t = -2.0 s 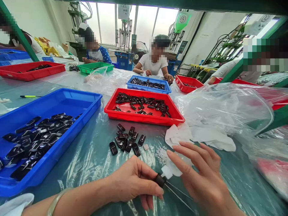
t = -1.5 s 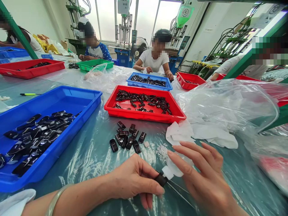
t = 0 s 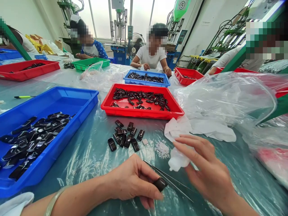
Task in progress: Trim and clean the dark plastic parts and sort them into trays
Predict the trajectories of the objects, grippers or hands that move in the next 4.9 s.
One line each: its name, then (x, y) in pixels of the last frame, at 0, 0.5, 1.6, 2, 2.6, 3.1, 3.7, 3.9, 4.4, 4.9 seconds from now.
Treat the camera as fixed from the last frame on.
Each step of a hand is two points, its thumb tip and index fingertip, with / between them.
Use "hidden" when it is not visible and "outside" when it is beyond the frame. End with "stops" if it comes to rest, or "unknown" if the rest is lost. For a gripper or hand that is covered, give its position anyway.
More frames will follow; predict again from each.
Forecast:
small translucent squeeze bottle: (179, 159) (206, 137) (180, 172) (181, 169) (211, 142) (208, 143) stops
glossy black plastic shell: (161, 184) (157, 183) (160, 183) (160, 184) (156, 181) stops
left hand: (165, 198)/(166, 193) (162, 197)/(166, 184) (165, 196)/(162, 196) (164, 197)/(163, 197) (161, 197)/(163, 195) (158, 191)/(162, 184) (156, 192)/(162, 189) (155, 192)/(163, 190) (152, 189)/(159, 190) (151, 189)/(159, 191)
right hand: (186, 152)/(173, 145) (194, 139)/(196, 136) (187, 167)/(171, 162) (188, 163)/(174, 158) (197, 143)/(201, 138) (184, 151)/(185, 156) (175, 156)/(173, 160) (169, 169)/(171, 174) (170, 157)/(168, 161) (149, 141)/(144, 143)

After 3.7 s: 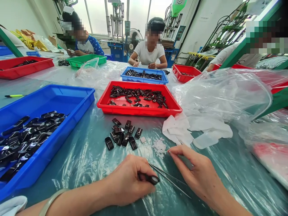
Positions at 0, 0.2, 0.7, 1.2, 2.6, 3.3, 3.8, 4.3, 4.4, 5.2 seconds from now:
glossy black plastic shell: (152, 179) (152, 180) (152, 179) (151, 179) (152, 178) (149, 177) (149, 177) (149, 176) (149, 176) (153, 189)
small white square piece: (143, 140) (143, 140) (143, 140) (143, 140) (155, 170) (152, 175) (152, 176) (151, 174) (151, 174) hidden
left hand: (153, 190)/(160, 186) (153, 190)/(161, 188) (150, 187)/(157, 187) (148, 187)/(156, 189) (149, 184)/(158, 186) (153, 186)/(158, 186) (155, 186)/(158, 188) (155, 184)/(155, 191) (156, 184)/(156, 190) (153, 198)/(162, 196)
right hand: (173, 154)/(170, 158) (167, 167)/(169, 171) (168, 155)/(166, 159) (146, 139)/(142, 141) (160, 173)/(157, 175) (160, 181)/(151, 182) (161, 181)/(150, 183) (159, 180)/(150, 183) (158, 179)/(150, 182) (165, 157)/(163, 162)

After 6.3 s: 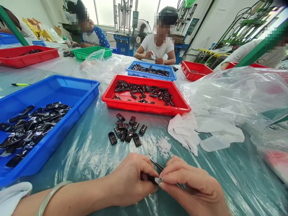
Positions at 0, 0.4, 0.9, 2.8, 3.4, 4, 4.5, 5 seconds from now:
glossy black plastic shell: (154, 180) (153, 179) (152, 177) (151, 175) (42, 118) hidden hidden hidden
glossy black plastic shell: (112, 138) (112, 138) (112, 138) (112, 138) (112, 138) (112, 138) (115, 135) (160, 166)
left hand: (155, 186)/(163, 188) (157, 188)/(159, 193) (157, 185)/(157, 190) (160, 172)/(153, 185) (46, 119)/(56, 114) (95, 137)/(106, 137) (112, 138)/(113, 143) (164, 165)/(158, 168)
right hand: (164, 181)/(164, 188) (163, 183)/(156, 185) (165, 186)/(155, 185) unknown

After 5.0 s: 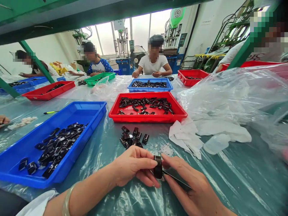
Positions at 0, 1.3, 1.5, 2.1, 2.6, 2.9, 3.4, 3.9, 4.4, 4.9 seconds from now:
small translucent squeeze bottle: (216, 143) (188, 155) (181, 161) (176, 168) (180, 173) (180, 175) (178, 175) (176, 173) (177, 176) (179, 178)
glossy black plastic shell: (158, 167) (159, 181) (159, 183) (160, 187) (161, 188) (161, 190) (161, 192) (162, 195) stops
left hand: (159, 164)/(156, 169) (164, 184)/(166, 186) (165, 187)/(166, 190) (165, 191)/(164, 194) (164, 193)/(167, 195) (165, 192)/(165, 196) (164, 196)/(166, 200) (165, 198)/(166, 204) stops
right hand: (170, 173)/(160, 157) (193, 154)/(178, 142) (189, 158)/(170, 149) (186, 163)/(166, 159) (190, 167)/(169, 163) (189, 167)/(169, 166) (183, 172)/(169, 169) (182, 170)/(168, 166) (183, 167)/(169, 167) (185, 169)/(171, 170)

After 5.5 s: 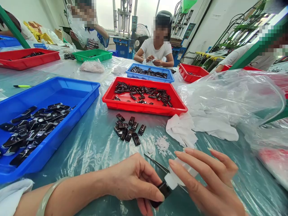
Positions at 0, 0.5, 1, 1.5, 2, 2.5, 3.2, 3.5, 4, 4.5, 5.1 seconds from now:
small translucent squeeze bottle: (180, 173) (197, 149) (217, 138) (213, 139) stops
glossy black plastic shell: (162, 193) (162, 186) (155, 176) (153, 173) (153, 171) stops
left hand: (168, 198)/(165, 202) (165, 197)/(166, 192) (154, 182)/(158, 179) (153, 179)/(156, 180) (152, 179)/(156, 178) (152, 177)/(159, 179) (153, 177)/(158, 180) (153, 177)/(153, 183) (153, 178)/(154, 183) (153, 178)/(157, 180) (153, 178)/(160, 179)
right hand: (186, 169)/(170, 165) (194, 146)/(193, 135) (209, 134)/(216, 127) (168, 152)/(162, 152) (162, 160)/(158, 162) (162, 173)/(155, 174) (162, 176)/(154, 178) (173, 157)/(172, 161) (172, 155)/(172, 161) (171, 154)/(174, 161) (164, 173)/(158, 174)

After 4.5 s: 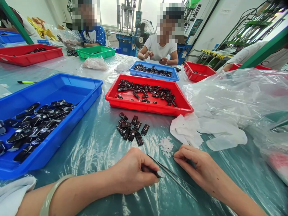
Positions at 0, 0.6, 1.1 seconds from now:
right hand: (176, 156)/(179, 163) (169, 176)/(163, 177) (167, 180)/(161, 177)

